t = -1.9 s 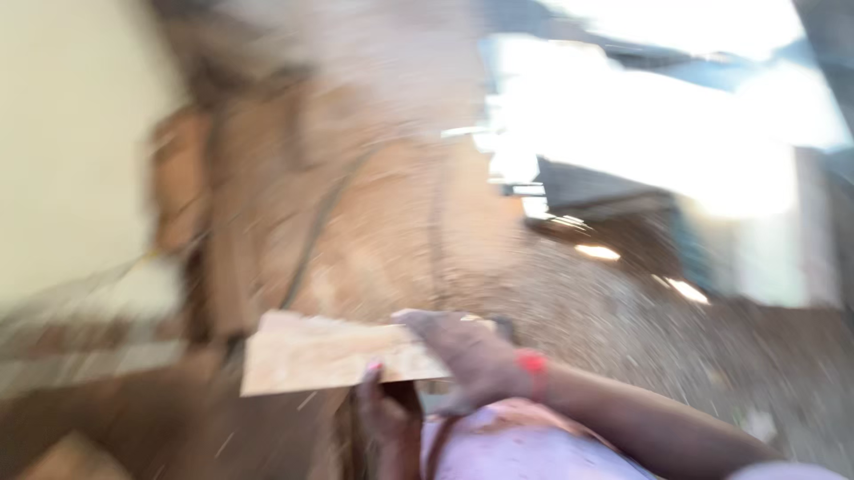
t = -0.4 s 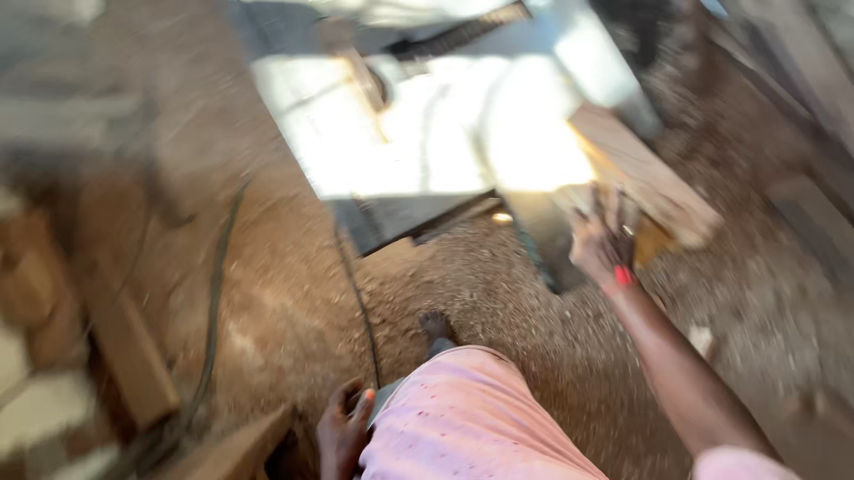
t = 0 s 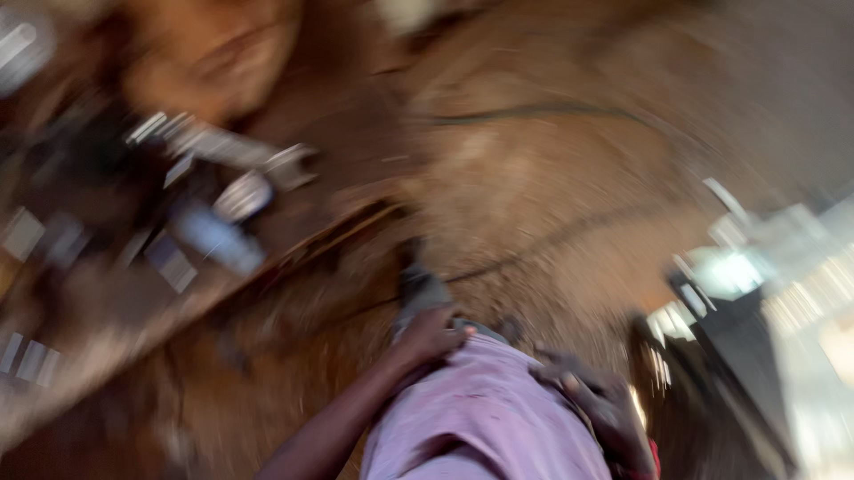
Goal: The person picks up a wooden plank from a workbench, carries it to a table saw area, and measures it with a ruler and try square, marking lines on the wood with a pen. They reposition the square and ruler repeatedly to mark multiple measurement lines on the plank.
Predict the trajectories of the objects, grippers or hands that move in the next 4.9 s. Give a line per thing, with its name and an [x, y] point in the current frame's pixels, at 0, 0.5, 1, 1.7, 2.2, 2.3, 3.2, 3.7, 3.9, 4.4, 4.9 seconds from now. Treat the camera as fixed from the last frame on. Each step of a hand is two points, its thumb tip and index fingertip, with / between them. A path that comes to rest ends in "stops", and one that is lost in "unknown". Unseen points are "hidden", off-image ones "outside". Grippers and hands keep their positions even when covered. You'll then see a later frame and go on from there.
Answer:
blue and white pen: hidden [152, 256] [193, 257] [185, 217] [205, 196] [266, 182] [733, 397] [833, 394] outside outside [737, 447]
metal try square: hidden [207, 223] [207, 223] [210, 223] [228, 191] [287, 178] [735, 404] [762, 383] [758, 352] [746, 364] [746, 364]
blue and white tape measure: [243, 196] [243, 196] [240, 196] [340, 181] [456, 232] [498, 258] outside outside outside outside outside
left hand: [471, 335]/[463, 318] [295, 247]/[294, 241] [222, 269]/[210, 282] [234, 219]/[232, 242] [263, 214]/[241, 223] [305, 211]/[286, 212] [689, 369]/[704, 359] [791, 394]/[780, 379] [819, 452]/[822, 431] [751, 462]/[757, 440] [707, 462]/[690, 433]
right hand: [564, 379]/[548, 372] [439, 218]/[456, 230] [263, 223]/[238, 192] [360, 156]/[344, 178] [468, 239]/[463, 210] [516, 264]/[495, 235] outside outside outside outside outside

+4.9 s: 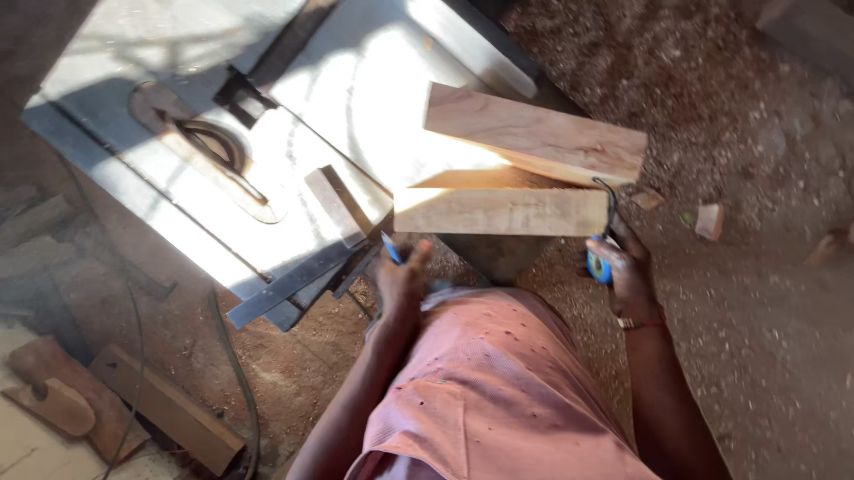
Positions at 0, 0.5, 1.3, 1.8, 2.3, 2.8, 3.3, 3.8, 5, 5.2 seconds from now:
wooden plank with dark stain: [500, 211] [502, 216] [526, 204] [624, 215] [555, 224] [491, 191] [491, 222] [500, 219] [504, 227] [504, 227]
blue and white pen: [391, 249] [398, 242] [394, 265] [460, 260] [407, 269] [423, 272] [381, 265] [564, 244] [632, 235] [627, 216]
blue and white tape measure: [600, 261] [622, 240] [559, 133] [559, 133] [559, 133] [559, 133] [559, 133] [559, 133] [412, 245] [397, 237]
left hand: [427, 243]/[415, 242] [427, 222]/[423, 233] [423, 257]/[418, 255] [491, 282]/[486, 255] [439, 281]/[427, 275] [445, 280]/[437, 276] [387, 261]/[417, 255] [504, 222]/[494, 233] [423, 247]/[421, 229] [409, 238]/[395, 230]
right hand: [593, 244]/[597, 216] [598, 232]/[618, 208] [535, 253]/[550, 209] [642, 223]/[626, 174] [582, 256]/[573, 231] [498, 219]/[502, 158] [474, 258]/[460, 199] [558, 246]/[546, 238] [602, 232]/[608, 229] [594, 205]/[603, 202]

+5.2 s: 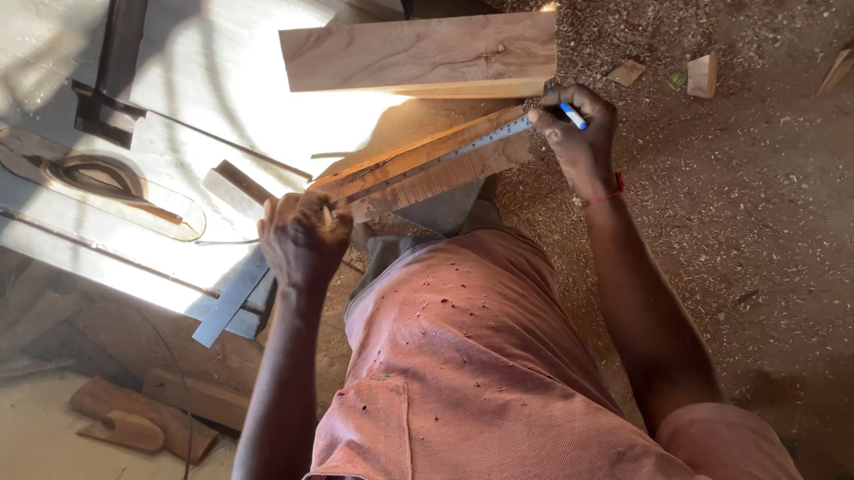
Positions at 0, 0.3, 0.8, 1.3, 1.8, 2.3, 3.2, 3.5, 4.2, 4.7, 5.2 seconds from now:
wooden plank with dark stain: [427, 171] [427, 171] [427, 171] [427, 171] [427, 171] [427, 171] [427, 171] [419, 181] [412, 64] [431, 65] [431, 65]
blue and white pen: [571, 113] [558, 118] [589, 145] [571, 138] [567, 132] [558, 139] [626, 120] [447, 168] [563, 83] [622, 157] [570, 136]
blue and white tape measure: [320, 217] [317, 214] [306, 211] [309, 216] [312, 220] [314, 221] [319, 220] [247, 268] [278, 290] [320, 222] [320, 207]
left hand: [342, 210]/[325, 206] [350, 205]/[324, 204] [334, 201]/[312, 197] [336, 205]/[316, 201] [338, 205]/[320, 204] [340, 206]/[322, 205] [343, 199]/[333, 209] [265, 231]/[257, 232] [304, 267]/[290, 272] [354, 205]/[342, 207] [349, 198]/[332, 201]
right hand: [532, 112]/[541, 106] [523, 114]/[534, 108] [577, 127]/[560, 134] [533, 135]/[534, 137] [527, 133]/[532, 132] [520, 143]/[522, 140] [576, 120]/[567, 105] [436, 203]/[423, 150] [525, 94]/[520, 29] [583, 142]/[577, 148] [536, 131]/[532, 129]

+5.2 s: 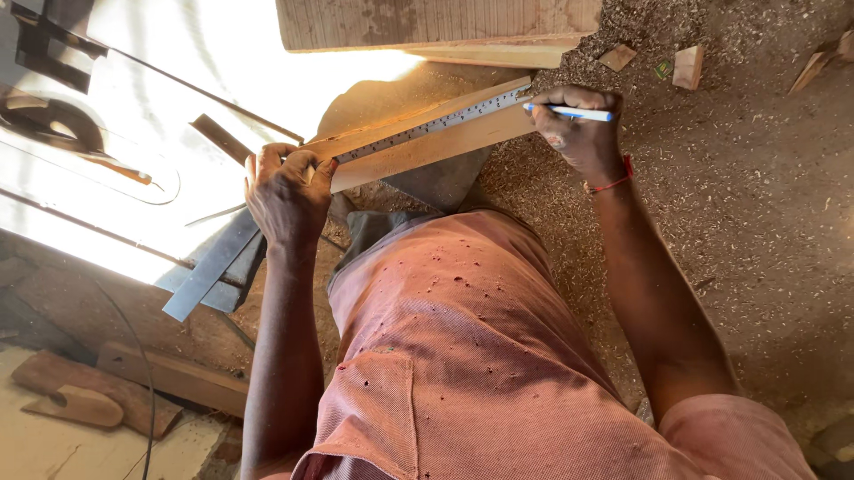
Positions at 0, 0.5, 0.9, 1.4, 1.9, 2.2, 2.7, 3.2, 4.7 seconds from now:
reddish wooden plank with knot: [424, 12] [424, 12] [424, 12] [424, 12] [424, 12] [424, 12] [424, 12] outside [451, 140]
wooden plank with dark stain: [438, 21] [438, 21] [438, 21] [438, 21] [438, 21] [436, 12] [436, 156] [525, 150] [525, 150]
blue and white pen: [570, 112] [563, 111] [554, 112] [546, 115] [760, 32] [503, 6] [478, 143] outside [670, 158]
blue and white tape measure: [303, 172] [305, 174] [305, 173] [306, 173] [288, 211] [224, 251] [234, 297] [206, 280] [268, 225]
left hand: [334, 164]/[315, 166] [334, 165]/[316, 166] [334, 165]/[317, 166] [334, 165]/[318, 167] [317, 188]/[309, 186] [235, 210]/[228, 209] [233, 264]/[225, 264] [207, 244]/[198, 247] [304, 206]/[289, 204]
right hand: [535, 105]/[531, 102] [533, 105]/[530, 105] [522, 110]/[521, 106] [516, 114]/[513, 114] [724, 12]/outside [482, 59]/outside [465, 182]/[453, 120] [498, 42]/outside [626, 131]/[622, 121]

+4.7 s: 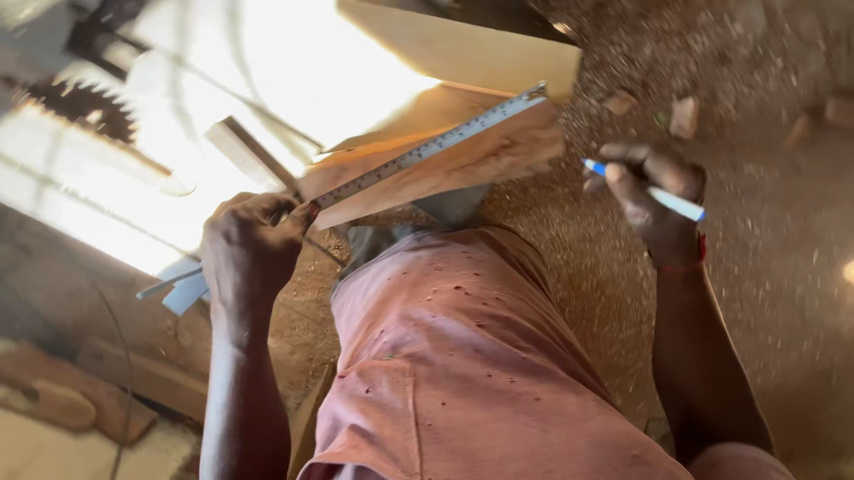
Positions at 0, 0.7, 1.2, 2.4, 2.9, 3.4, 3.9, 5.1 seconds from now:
wide pale wooden plank: [460, 51] [460, 51] [460, 51] [460, 51] [463, 67] [446, 175] [419, 186] [419, 186]
blue and white pen: [646, 191] [600, 143] [597, 147] [717, 93] [612, 75] [642, 119] [708, 163] [593, 157]
blue and white tape measure: [274, 220] [302, 206] [307, 209] [303, 185] [331, 74] [263, 291] [287, 265] [288, 248]
left hand: [309, 206]/[295, 203] [335, 198]/[313, 194] [337, 201]/[319, 198] [333, 173]/[315, 171] [351, 35]/[345, 57] [279, 239]/[279, 250] [324, 253]/[301, 259] [325, 236]/[302, 236]
right hand: [608, 163]/[605, 154] [560, 133]/[563, 135] [556, 137]/[560, 138] [695, 60]/[681, 58] [586, 65]/[588, 58] [595, 92]/[583, 86] [690, 155]/[674, 147] [553, 146]/[557, 155]

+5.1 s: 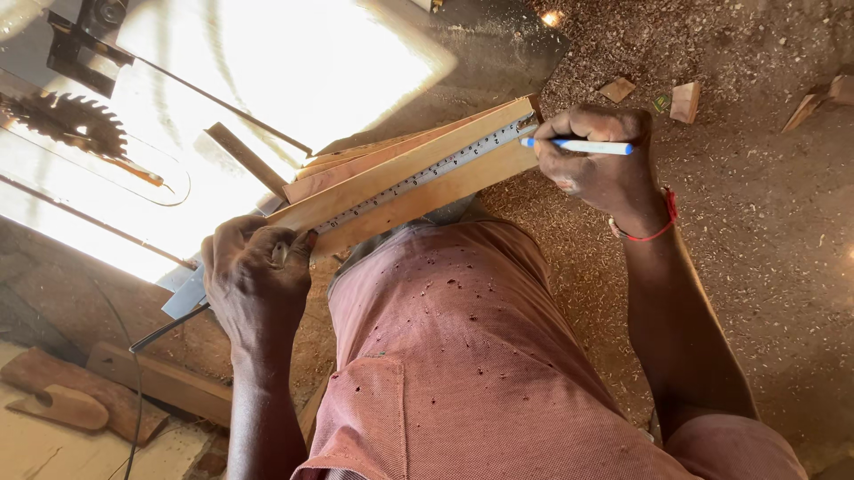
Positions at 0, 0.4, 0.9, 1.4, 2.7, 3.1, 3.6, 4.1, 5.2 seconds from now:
blue and white pen: [576, 145] [559, 156] [714, 68] hidden hidden hidden hidden hidden [394, 205]
blue and white tape measure: [275, 251] [277, 252] [280, 324] [341, 416] hidden hidden hidden hidden hidden
left hand: [312, 237]/[289, 238] [312, 238]/[291, 239] [294, 290]/[267, 300] [325, 438]/[320, 411] outside [404, 351]/[409, 321] [412, 339]/[427, 318] [411, 332]/[430, 312] [406, 324]/[415, 324]
right hand: [536, 136]/[541, 144] [520, 148]/[520, 147] [652, 67]/[659, 62] [349, 173]/[369, 175] [271, 444]/[274, 428] [282, 330]/[286, 315] [311, 243]/[313, 229] [370, 189]/[372, 175] [404, 222]/[396, 215]

